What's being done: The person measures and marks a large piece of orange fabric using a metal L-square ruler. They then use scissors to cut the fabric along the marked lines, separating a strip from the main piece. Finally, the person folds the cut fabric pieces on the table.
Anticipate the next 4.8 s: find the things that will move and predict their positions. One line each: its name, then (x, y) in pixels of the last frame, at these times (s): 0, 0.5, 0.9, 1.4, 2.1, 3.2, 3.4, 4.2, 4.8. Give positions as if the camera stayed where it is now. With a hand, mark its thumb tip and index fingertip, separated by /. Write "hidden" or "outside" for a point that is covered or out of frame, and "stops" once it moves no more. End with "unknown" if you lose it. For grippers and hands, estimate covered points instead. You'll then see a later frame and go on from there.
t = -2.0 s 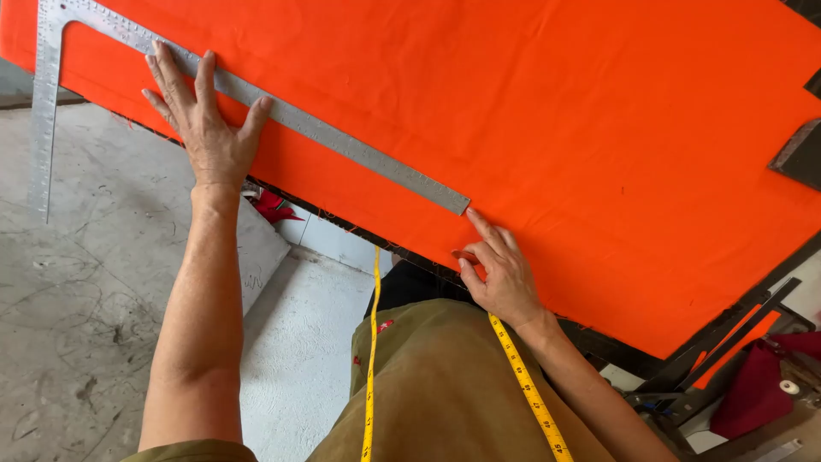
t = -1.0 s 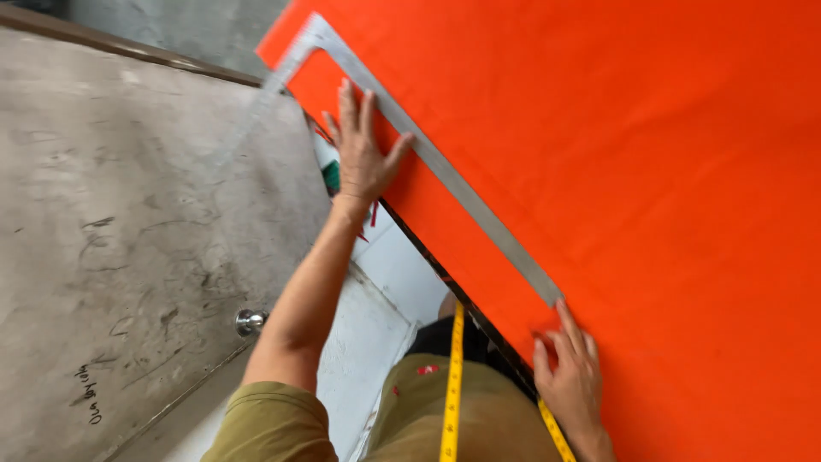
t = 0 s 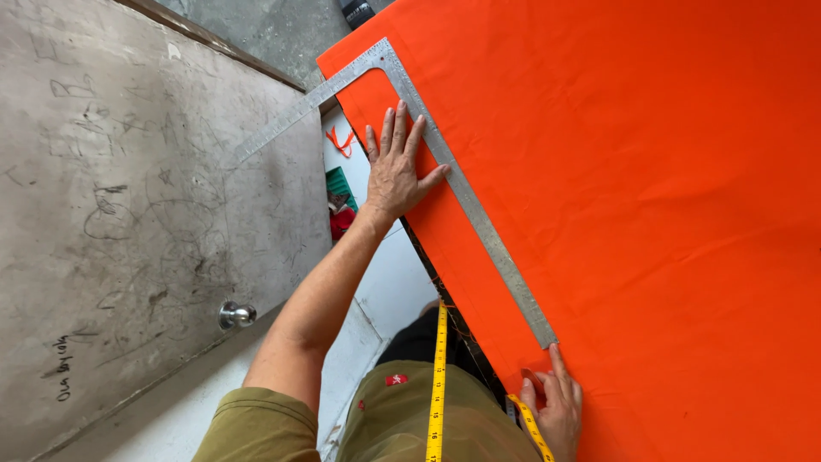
metal L-square ruler: (452, 167) (443, 155) (436, 146) (439, 150) (439, 157) (448, 170) (454, 176) (457, 187) (470, 179)
orange tailor's chalk: (532, 380) (533, 275) (491, 210) (399, 40) hidden (479, 163) (486, 189) (521, 279) (545, 338)
left hand: (448, 166)/(422, 115) (457, 180)/(422, 110) (457, 174)/(416, 102) (457, 174)/(415, 99) (455, 179)/(415, 99) (505, 268)/(467, 203) (504, 270)/(466, 204) (498, 294)/(470, 236) (303, 133)/(266, 96)
right hand: (526, 381)/(531, 380) (528, 278)/(533, 279) (486, 216)/(492, 209) (398, 49)/(409, 56) unknown

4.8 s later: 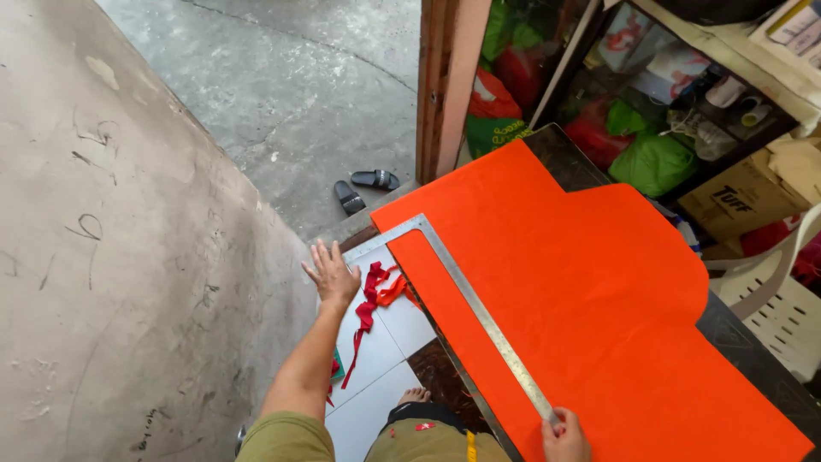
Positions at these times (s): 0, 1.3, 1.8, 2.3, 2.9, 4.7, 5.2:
metal L-square ruler: (475, 303) (659, 397) hidden hidden hidden hidden hidden
orange tailor's chalk: (559, 427) outside hidden hidden outside hidden hidden
left hand: (360, 269)/(337, 244) (518, 328)/(525, 302) (484, 456)/(491, 431) (460, 430)/(458, 402) (490, 398)/(490, 369) (516, 229)/(502, 208) (516, 299)/(506, 273)
right hand: (544, 421)/(555, 411) outside unknown

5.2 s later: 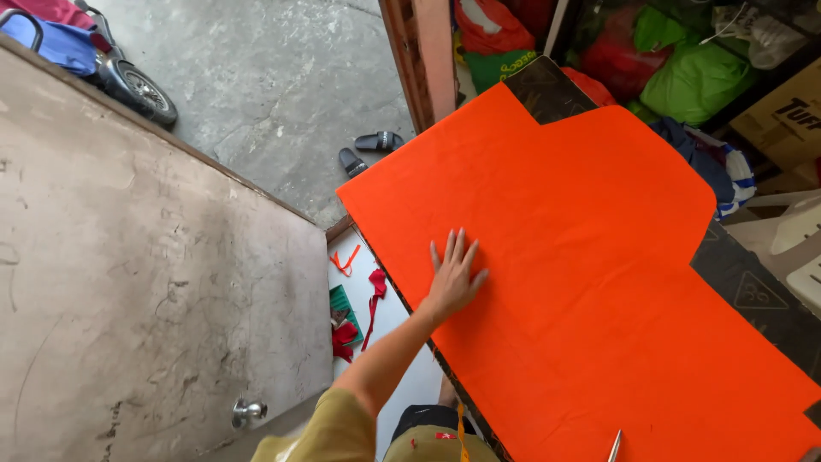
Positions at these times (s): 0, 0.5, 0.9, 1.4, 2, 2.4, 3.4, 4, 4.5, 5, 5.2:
left hand: (487, 272)/(478, 243) outside outside outside outside outside outside outside outside outside outside

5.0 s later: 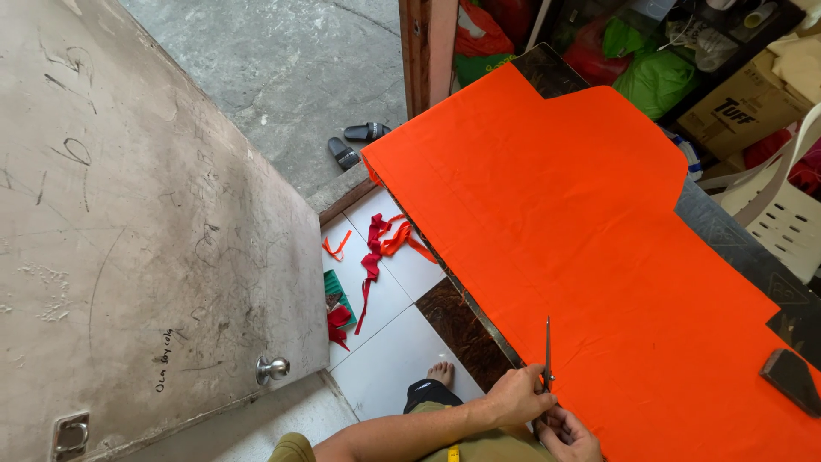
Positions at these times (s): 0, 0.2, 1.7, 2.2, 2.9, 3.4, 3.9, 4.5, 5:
metal scissors: (548, 375) (548, 378) hidden hidden outside outside outside outside outside
left hand: (556, 398)/(547, 390) (555, 402)/(553, 386) (528, 391)/(529, 387) outside outside outside outside outside outside

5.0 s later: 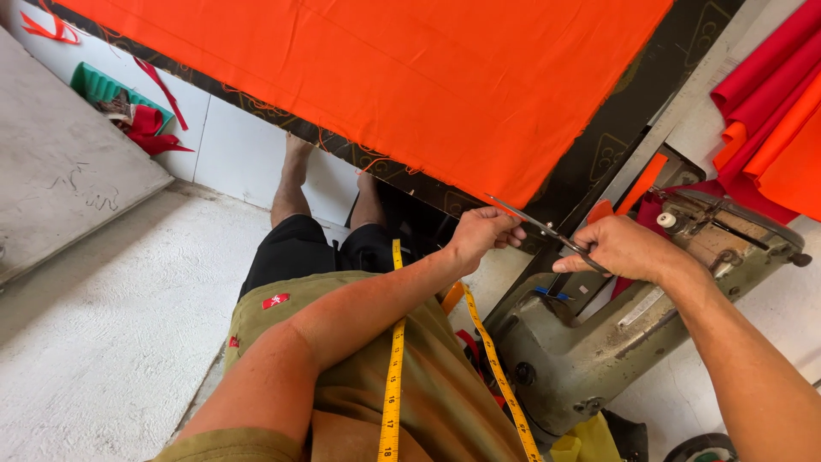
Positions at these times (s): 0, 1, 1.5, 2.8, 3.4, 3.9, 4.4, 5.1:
metal scissors: (548, 230) (518, 216) (505, 209) (467, 194) (439, 180) (421, 172) (404, 163) (372, 148)
right hand: (553, 270)/(604, 257) (529, 260)/(558, 257) (513, 253)/(547, 251) (473, 235)/(506, 234) (450, 218)/(481, 218) (431, 213)/(465, 210) (410, 206)/(444, 201) (375, 193)/(414, 188)

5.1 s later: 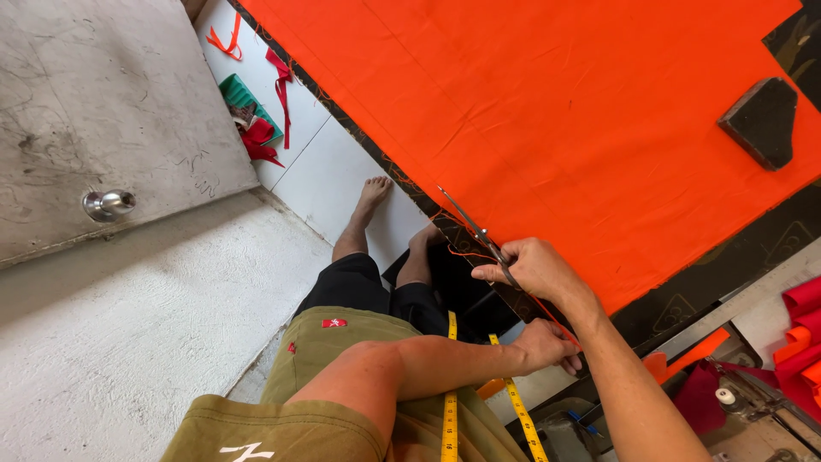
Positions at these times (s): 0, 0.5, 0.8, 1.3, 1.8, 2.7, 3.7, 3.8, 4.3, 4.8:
metal scissors: (484, 237) (481, 234) (474, 236) (468, 221) (453, 201) (413, 166) (367, 116) (363, 111) (339, 90) (318, 66)
narrow orange fabric strip: (558, 326) (538, 315) (450, 225) (458, 226) (461, 224) (462, 226) (447, 201) (446, 200) (439, 190) (440, 192)
left hand: (577, 351)/(580, 355) (455, 244)/(444, 241) (447, 214)/(436, 213) (447, 214)/(440, 215) (448, 213)/(441, 214) (444, 214)/(436, 214) (446, 214)/(440, 216) (446, 214)/(439, 216) (443, 211)/(435, 215) (440, 212)/(433, 216)
right hand: (475, 274)/(506, 281) (472, 279)/(501, 286) (467, 277)/(495, 287) (463, 259)/(492, 266) (448, 239)/(482, 245) (411, 202)/(445, 213) (362, 154)/(405, 164) (360, 150)/(401, 159) (335, 127)/(376, 139) (314, 104)/(356, 116)

